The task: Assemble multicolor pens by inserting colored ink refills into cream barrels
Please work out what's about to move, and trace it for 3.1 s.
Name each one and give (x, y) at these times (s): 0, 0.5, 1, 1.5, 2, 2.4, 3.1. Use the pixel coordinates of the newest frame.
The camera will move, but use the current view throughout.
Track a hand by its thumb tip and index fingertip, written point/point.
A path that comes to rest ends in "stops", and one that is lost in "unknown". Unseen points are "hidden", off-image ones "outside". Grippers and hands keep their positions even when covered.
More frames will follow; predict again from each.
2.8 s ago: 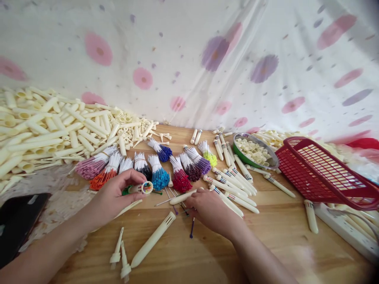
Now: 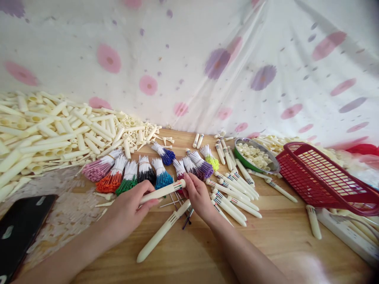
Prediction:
cream pen barrel with colored refills: (160, 192) (168, 190) (172, 201) (177, 203) (171, 205) (173, 208) (173, 197)
cream pen cap with long stem: (182, 183) (179, 172) (181, 181) (181, 180) (182, 179) (185, 181) (184, 175)
left hand: (154, 197)/(153, 201) (167, 199)/(163, 213) (173, 208)/(178, 204) (176, 210)/(179, 215) (171, 205)/(172, 223) (174, 208)/(170, 226) (169, 201)/(173, 217)
right hand: (184, 174)/(186, 189) (194, 170)/(179, 178) (176, 190)/(169, 180) (185, 174)/(178, 182) (184, 181)/(171, 175) (189, 184)/(173, 175) (190, 173)/(174, 169)

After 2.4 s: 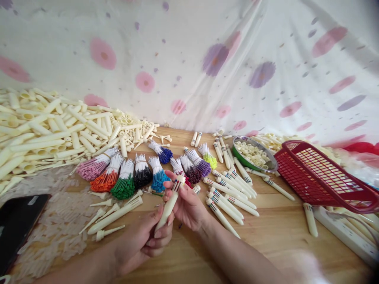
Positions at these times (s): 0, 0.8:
cream pen barrel with colored refills: (168, 207) (169, 196)
left hand: (169, 207)/(166, 226) (165, 200)/(169, 216)
right hand: (185, 183)/(169, 173) (186, 172)/(170, 168)

